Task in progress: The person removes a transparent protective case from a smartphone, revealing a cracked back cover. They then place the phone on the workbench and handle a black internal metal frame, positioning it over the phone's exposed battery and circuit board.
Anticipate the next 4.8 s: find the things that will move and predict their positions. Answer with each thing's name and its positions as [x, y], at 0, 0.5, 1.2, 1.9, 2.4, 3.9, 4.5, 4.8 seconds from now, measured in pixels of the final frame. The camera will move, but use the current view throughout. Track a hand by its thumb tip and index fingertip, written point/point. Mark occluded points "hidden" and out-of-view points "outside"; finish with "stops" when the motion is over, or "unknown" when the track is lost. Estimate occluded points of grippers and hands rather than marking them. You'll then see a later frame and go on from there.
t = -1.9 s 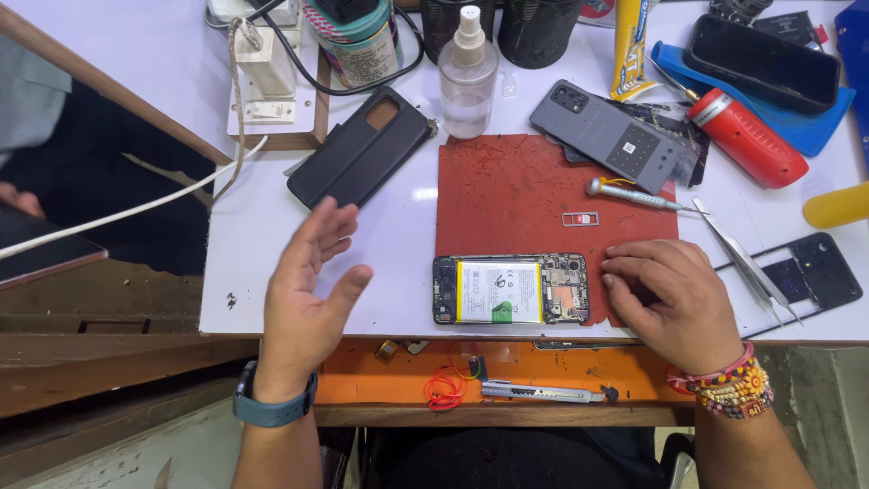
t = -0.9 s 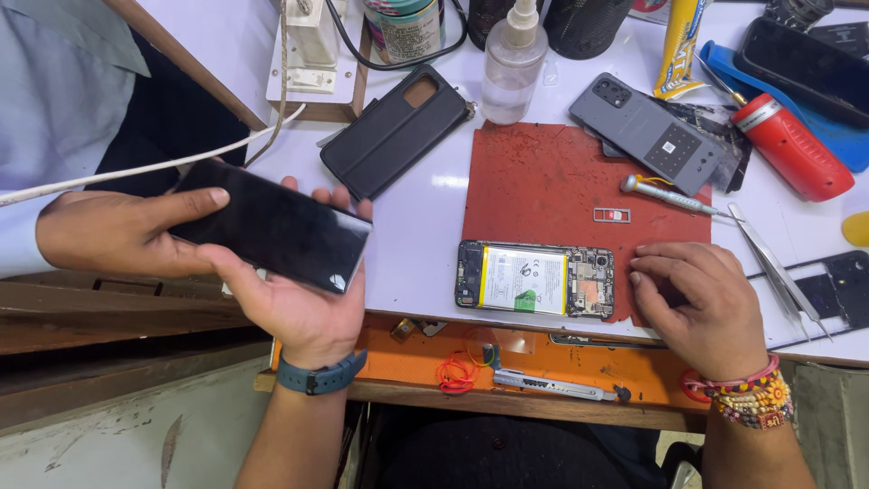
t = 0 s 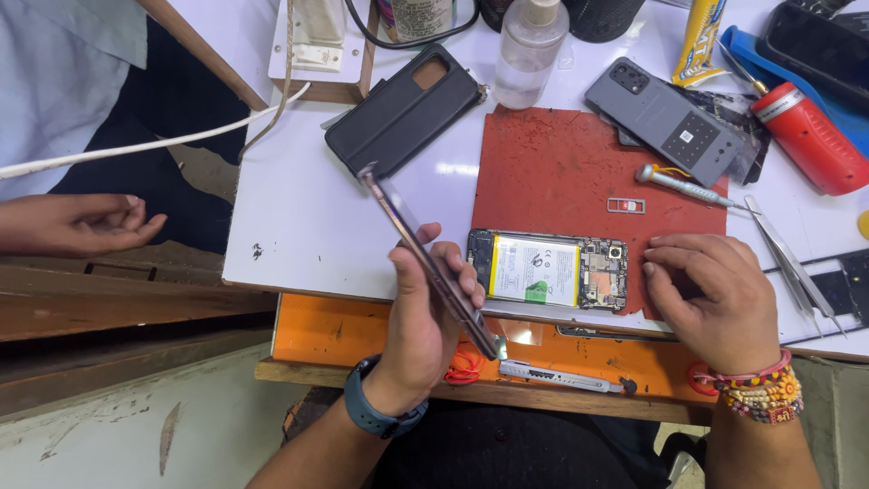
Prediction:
maroon smartphone with cracked back: [429, 264] [468, 263] [459, 258] [473, 257] [497, 261] [496, 336] [488, 333] [487, 334]
transparent phone case with orange ring: [428, 264] [469, 263] [456, 260] [477, 258] [503, 261] [507, 342] [501, 339] [500, 339]
left hand: [391, 257]/[443, 226] [460, 285]/[476, 235] [447, 272]/[495, 242] [476, 282]/[493, 247] [511, 290]/[508, 241] [497, 293]/[518, 296] [495, 291]/[513, 292] [495, 291]/[511, 293]
right hand: [652, 267]/[656, 257] [654, 267]/[657, 258] [655, 268]/[657, 259] [656, 268]/[659, 261] [653, 266]/[658, 260] [564, 401]/[567, 331] [550, 397]/[557, 331] [551, 397]/[556, 331]

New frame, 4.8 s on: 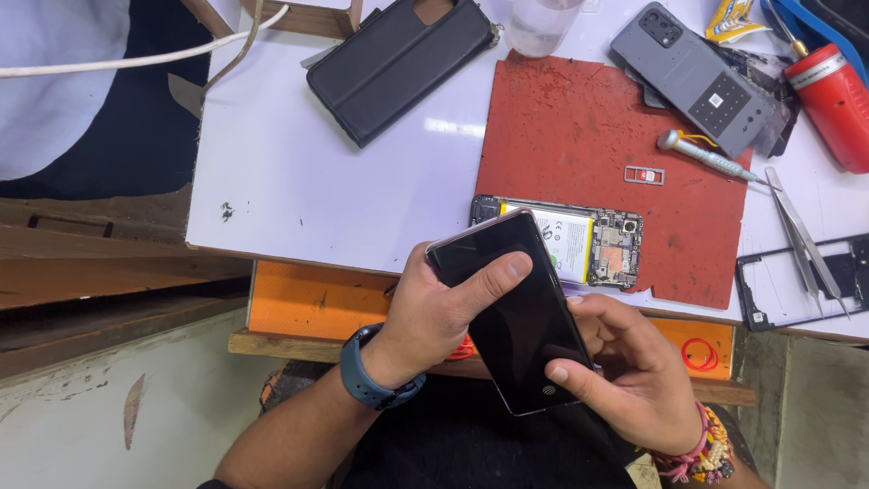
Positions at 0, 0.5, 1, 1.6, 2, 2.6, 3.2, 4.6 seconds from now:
maroon smartphone with cracked back: [513, 312] [511, 314] [513, 315] [526, 304] [530, 313] [517, 273] [520, 273] [515, 282]
transparent phone case with orange ring: [513, 312] [511, 314] [513, 315] [526, 304] [530, 313] [517, 273] [520, 273] [515, 282]
left hand: [519, 263]/[532, 265] [520, 262]/[536, 265] [522, 265]/[536, 263] [546, 285]/[546, 235] [500, 251]/[544, 229] [430, 220]/[526, 204] [434, 224]/[540, 211] [441, 216]/[526, 206]
right hand: [560, 371]/[570, 304] [559, 374]/[570, 307] [558, 377]/[574, 311] [546, 388]/[593, 318] [557, 363]/[588, 282] [534, 348]/[566, 247] [536, 338]/[555, 248] [556, 342]/[578, 287]

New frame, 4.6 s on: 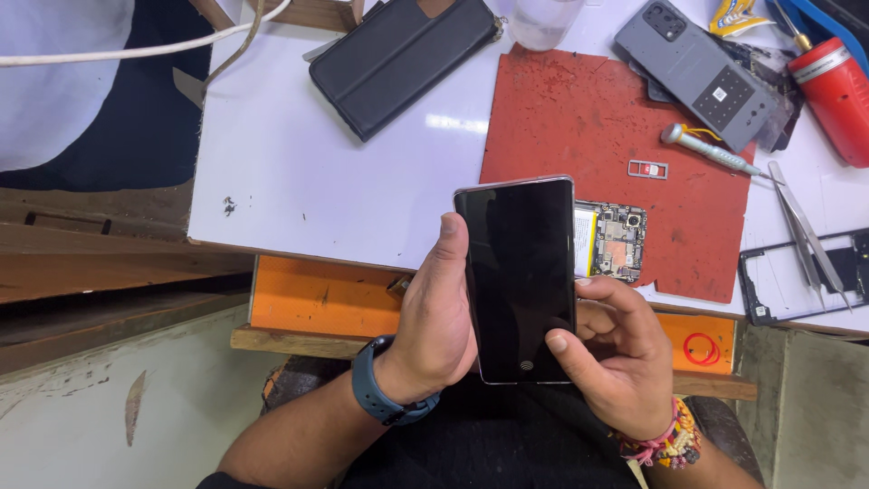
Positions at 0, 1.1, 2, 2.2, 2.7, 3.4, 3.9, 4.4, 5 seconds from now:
maroon smartphone with cracked back: [517, 280] [512, 280] [540, 278] [541, 278] [497, 254] [598, 333] [608, 360] [601, 331] [561, 370]
transparent phone case with orange ring: [517, 280] [513, 281] [540, 278] [541, 278] [499, 253] [610, 332] [624, 360] [615, 331] [572, 371]
left hand: [444, 213]/[529, 203] [494, 277]/[581, 236] [552, 298]/[573, 279] [550, 300]/[565, 278] [520, 277]/[509, 189] [559, 307]/[620, 357] [556, 350]/[626, 381] [555, 331]/[623, 343] [568, 319]/[627, 329]
right hand: [558, 339]/[580, 285] [568, 352]/[598, 329] [550, 352]/[586, 319] [554, 351]/[596, 322] [553, 339]/[551, 295] [652, 333]/[710, 289] [650, 370]/[720, 328] [648, 339]/[719, 296] [584, 374]/[622, 307]

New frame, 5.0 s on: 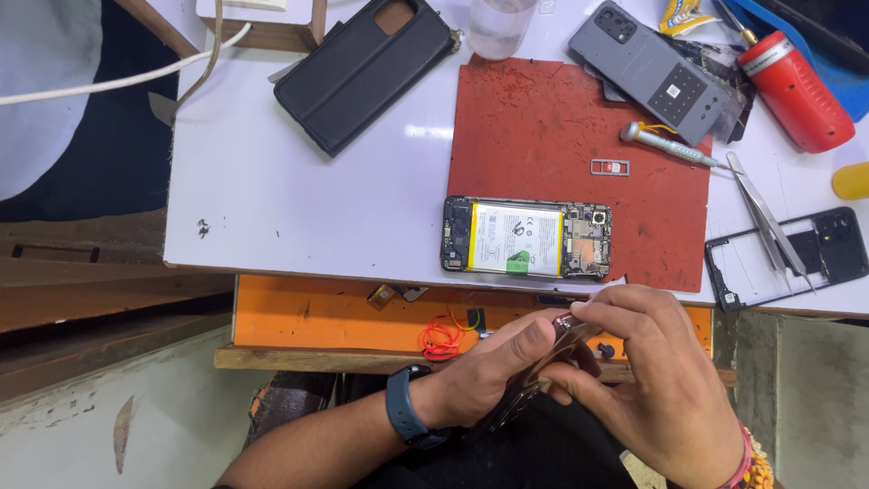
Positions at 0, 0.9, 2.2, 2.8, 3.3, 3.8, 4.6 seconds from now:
maroon smartphone with cracked back: [532, 374] [521, 360] [480, 310] [475, 310] [477, 307] [482, 279] [565, 301]
transparent phone case with orange ring: [535, 374] [550, 380] [721, 174] [706, 170] stops
left hand: [535, 323]/[597, 329] [523, 290]/[593, 317] [462, 235]/[500, 242] [458, 227]/[500, 252] [455, 228]/[495, 246] [451, 254]/[478, 233] [488, 270]/[491, 242]
right hand: [556, 376]/[585, 308] [572, 393]/[608, 338] [708, 246]/[706, 228] [614, 361]/[640, 303] [561, 386]/[590, 329] [537, 353]/[541, 306] [629, 327]/[668, 287]

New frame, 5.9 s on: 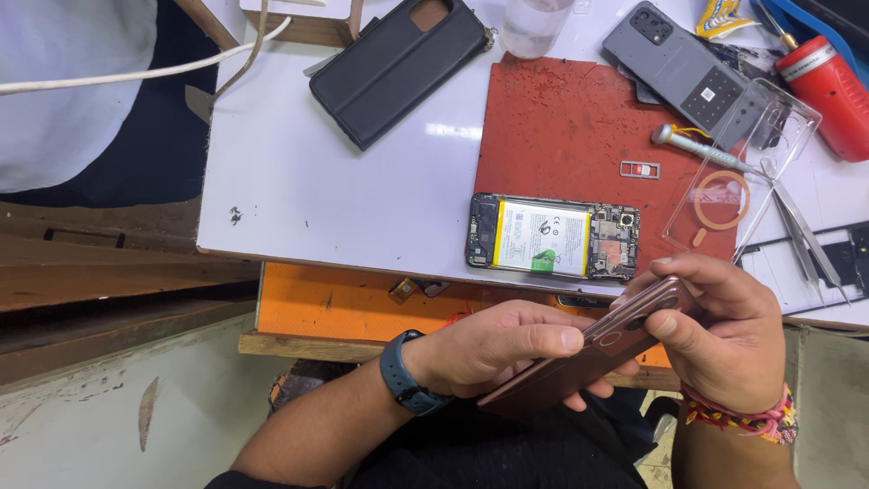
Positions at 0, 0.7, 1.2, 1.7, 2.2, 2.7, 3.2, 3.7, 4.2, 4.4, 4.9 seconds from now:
maroon smartphone with cracked back: [587, 348] [585, 337] [575, 316] [547, 263] [539, 254] [533, 247] [537, 252] [543, 277] [575, 313] [581, 316] [582, 322]
transparent phone case with orange ring: [740, 173] [740, 173] [740, 173] [740, 173] [772, 166] [672, 205] [519, 278] [537, 284] [573, 324] [587, 322] [586, 326]
left hand: [574, 334]/[618, 353] [561, 314]/[618, 326] [539, 276]/[608, 308] [504, 248]/[585, 243] [491, 240]/[571, 225] [486, 246]/[553, 229] [507, 252]/[552, 223] [532, 266]/[554, 266] [567, 297]/[594, 304] [555, 285]/[603, 297] [583, 331]/[613, 295]
right hand: [662, 322]/[662, 276] [644, 302]/[647, 251] [649, 272]/[662, 216] [693, 226]/[748, 198] [734, 225]/[764, 196] [758, 321]/[729, 274] [600, 347]/[606, 306] [583, 338]/[598, 317] [621, 268]/[633, 221] [645, 245]/[644, 225] [646, 243]/[639, 228]

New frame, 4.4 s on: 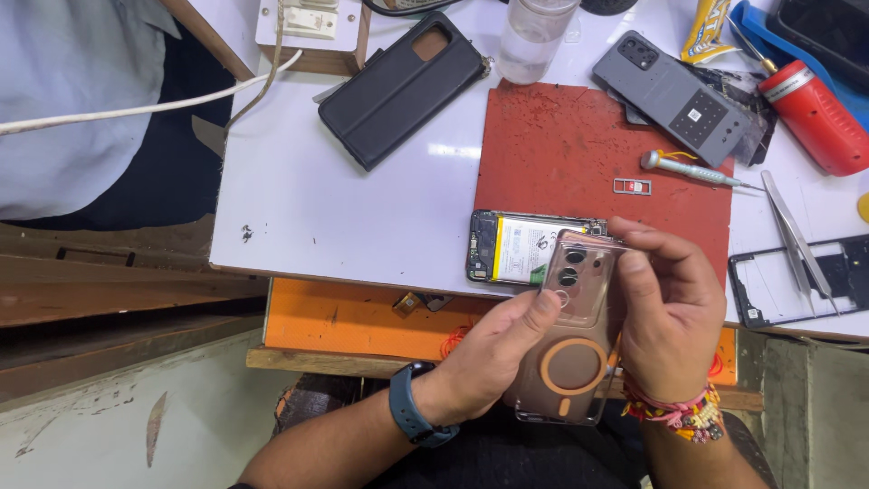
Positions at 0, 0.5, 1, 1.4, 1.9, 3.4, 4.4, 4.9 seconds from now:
maroon smartphone with cracked back: [573, 326] [574, 331] [576, 353] [574, 358] [574, 361] [559, 343] [542, 389] [549, 359]
transparent phone case with orange ring: [573, 327] [574, 331] [576, 354] [574, 358] [574, 361] [559, 342] [541, 389] [548, 358]
left hand: [546, 296]/[594, 308] [574, 340]/[602, 305] [571, 354]/[599, 336] [571, 354]/[598, 339] [571, 361]/[598, 346] [551, 340]/[574, 330] [551, 306]/[561, 318] [542, 293]/[562, 314]
right hand: [631, 256]/[630, 238] [631, 255]/[625, 240] [624, 282]/[602, 264] [620, 283]/[599, 266] [620, 286]/[600, 268] [638, 285]/[615, 276] [598, 323]/[580, 324] [631, 291]/[609, 287]

